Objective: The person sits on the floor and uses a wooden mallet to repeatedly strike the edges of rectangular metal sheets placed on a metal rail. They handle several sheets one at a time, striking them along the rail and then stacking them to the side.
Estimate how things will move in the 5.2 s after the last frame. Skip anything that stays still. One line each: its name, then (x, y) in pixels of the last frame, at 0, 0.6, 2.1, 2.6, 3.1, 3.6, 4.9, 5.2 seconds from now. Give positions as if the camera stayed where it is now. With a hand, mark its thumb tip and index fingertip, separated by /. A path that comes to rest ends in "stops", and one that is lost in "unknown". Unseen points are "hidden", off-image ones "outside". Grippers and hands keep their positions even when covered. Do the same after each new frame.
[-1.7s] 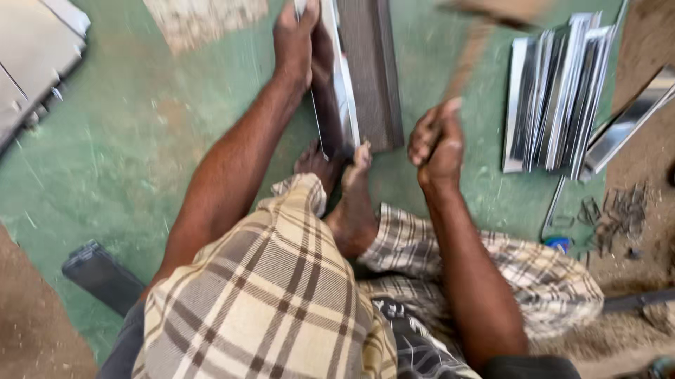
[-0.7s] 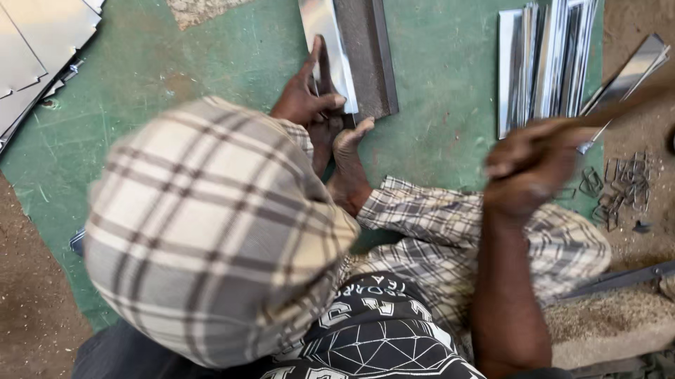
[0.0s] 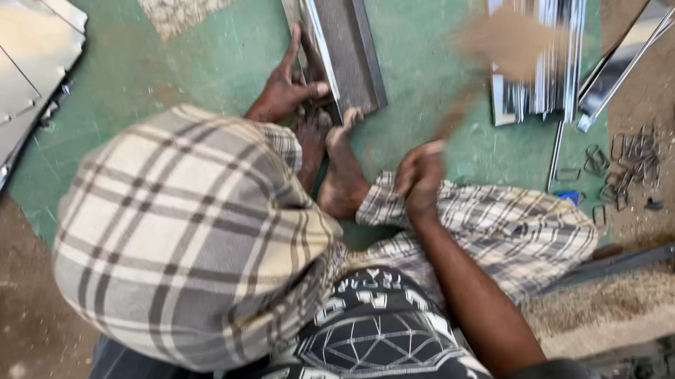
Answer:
wooden mallet: (498, 58) (426, 11) (438, 68) stops
shiny rectangular metal sheets: (314, 40) (314, 42) outside outside (375, 93) (411, 65) (396, 97) (385, 106)
left hand: (331, 86)/(296, 16) (327, 97)/(292, 36) outside (340, 50)/(393, 53) (358, 76)/(417, 85) (446, 77)/outside (427, 108)/(404, 35) (424, 108)/(395, 46)
right hand: (444, 144)/(419, 157) (417, 74)/(397, 95) (340, 170)/(355, 170) (310, 198)/(328, 191) (420, 110)/(351, 82) (421, 108)/(401, 74) (425, 109)/(386, 85) (426, 108)/(377, 85)

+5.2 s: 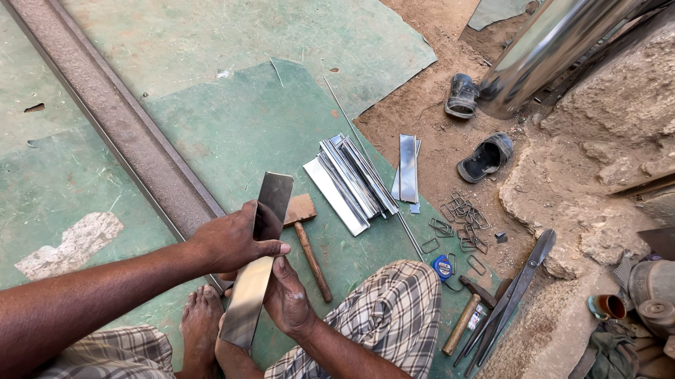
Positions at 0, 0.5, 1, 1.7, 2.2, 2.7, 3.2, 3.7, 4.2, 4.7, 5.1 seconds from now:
shiny rectangular metal sheets: (256, 263) (254, 261) (257, 262) (260, 259) (256, 269) (253, 252) (244, 249) (262, 245) (241, 246) (173, 231) (180, 235)
left hand: (286, 252)/(252, 219) (282, 252)/(248, 222) (284, 251)/(252, 222) (280, 254)/(250, 218) (273, 262)/(257, 254) (259, 247)/(242, 207) (239, 235)/(235, 222) (241, 223)/(255, 227) (207, 220)/(211, 214) (170, 215)/(142, 201) (170, 222)/(149, 214)
right hand: (282, 251)/(243, 251) (279, 256)/(252, 250) (277, 255)/(255, 247) (277, 257)/(256, 251) (268, 267)/(250, 264) (253, 264)/(262, 229) (252, 251)/(245, 240) (280, 238)/(268, 234) (268, 233)/(261, 230) (215, 260)/(222, 236) (219, 271)/(225, 254)

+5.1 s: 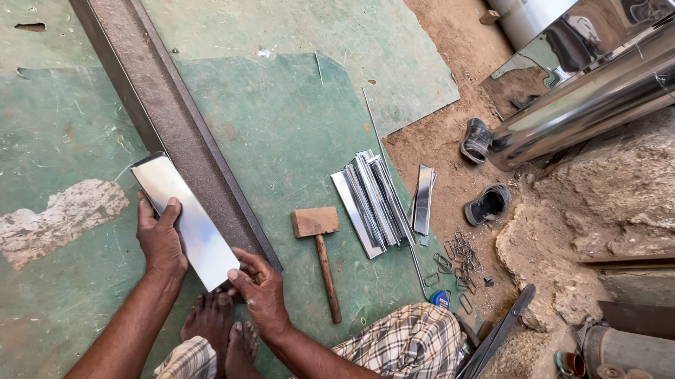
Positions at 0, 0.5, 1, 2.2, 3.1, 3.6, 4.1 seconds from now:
wooden mallet: (317, 232) (317, 232) (317, 232) (317, 232) (266, 251) (404, 233) (374, 218)
shiny rectangular metal sheets: (187, 221) (186, 202) (186, 204) (183, 200) stops
left hand: (175, 204)/(147, 188) (186, 204)/(168, 190) (190, 212)/(162, 194) (204, 219)/(158, 205) stops
right hand: (231, 272)/(235, 252) (227, 254)/(231, 234) (231, 264)/(234, 241) (265, 263)/(269, 239) (298, 308)/(293, 329) (357, 308)/(342, 290) (340, 298)/(324, 302)

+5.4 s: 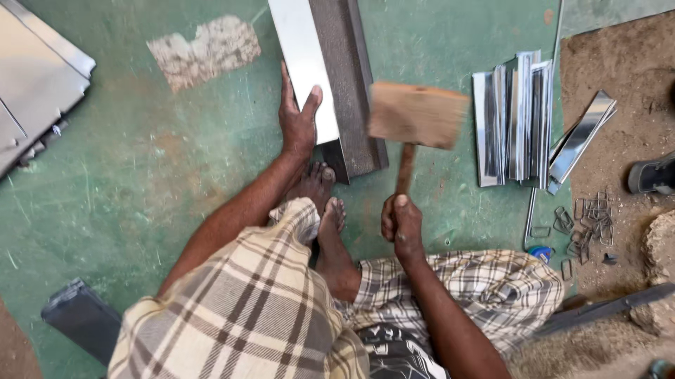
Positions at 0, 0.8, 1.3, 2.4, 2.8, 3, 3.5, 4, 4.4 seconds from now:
wooden mallet: (415, 128) (370, 105) (383, 102) outside (479, 8) (523, 8) (443, 25) (406, 61) (401, 93)
shiny rectangular metal sheets: (304, 63) (310, 88) (317, 104) stops
left hand: (319, 87)/(282, 64) (328, 119)/(288, 85) (309, 51)/(293, 36) (304, 44)/(299, 35) (304, 43)/(303, 35) (304, 42)/(304, 35) (305, 39)/(306, 31) (302, 41)/(297, 28) (305, 45)/(297, 29)
right hand: (404, 193)/(394, 212) (379, 168)/(387, 183) (396, 170)/(392, 190) (450, 118)/(430, 113) (430, 123)/(412, 127) (444, 123)/(426, 120) (410, 120)/(400, 133) (401, 143)/(395, 152) (405, 188)/(399, 204)

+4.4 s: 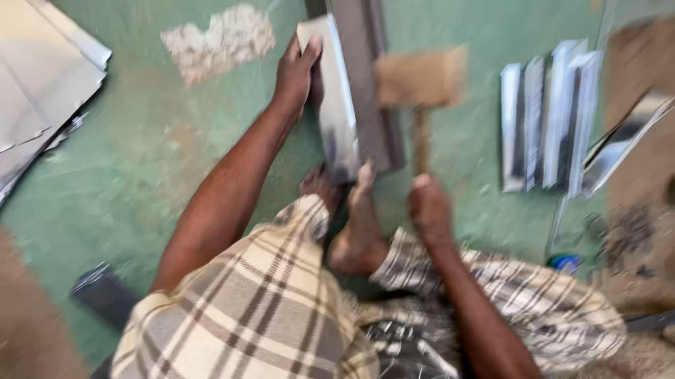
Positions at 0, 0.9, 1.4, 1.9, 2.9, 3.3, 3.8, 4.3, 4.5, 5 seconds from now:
wooden mallet: (422, 89) (540, 93) (508, 29) (472, 19) (471, 119) (640, 203) (492, 126) (495, 83) (429, 55) (383, 50)
shiny rectangular metal sheets: (331, 99) (333, 107) (332, 100) (332, 100) (330, 98) (325, 74) (325, 78) stops
left hand: (323, 35)/(316, 17) (319, 43)/(322, 43) (320, 35)/(322, 24) (320, 35)/(322, 21) (339, 98)/(330, 88) (332, 78)/(301, 59) (329, 80)/(302, 55) (331, 81)/(305, 57) stops
right hand: (420, 190)/(413, 204) (439, 175)/(421, 198) (435, 128)/(411, 150) (435, 116)/(411, 142) (445, 185)/(423, 206) (546, 228)/(499, 210) (452, 194)/(419, 217) (459, 154)/(428, 168) (427, 132)/(404, 160) (394, 83)/(389, 119)

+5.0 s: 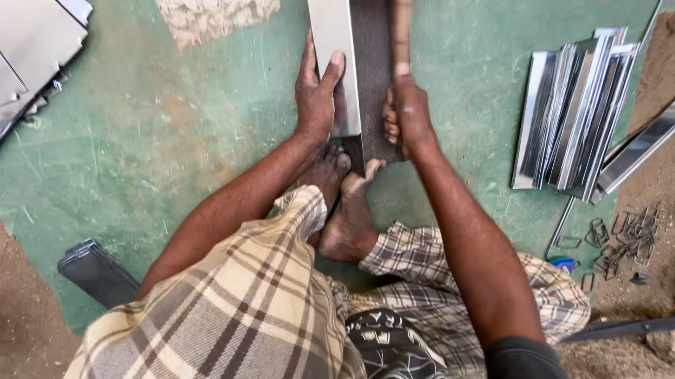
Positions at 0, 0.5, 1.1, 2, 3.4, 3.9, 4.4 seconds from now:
wooden mallet: (401, 26) (456, 19) (457, 27) stops
shiny rectangular metal sheets: (336, 55) (336, 58) (469, 92) (542, 116) (529, 121) (536, 117) (545, 131)
left hand: (342, 56)/(315, 24) (340, 58)/(321, 34) (416, 139)/(428, 116) (400, 156)/(408, 132) (397, 158)/(404, 135) (396, 158)/(403, 136) (380, 131)/(396, 97)
right hand: (408, 62)/(399, 101) (456, 49)/(429, 78) (440, 140)/(464, 118) (532, 164)/(558, 129) (512, 160)/(545, 131) (506, 151)/(546, 128) (340, 240)/(357, 204)

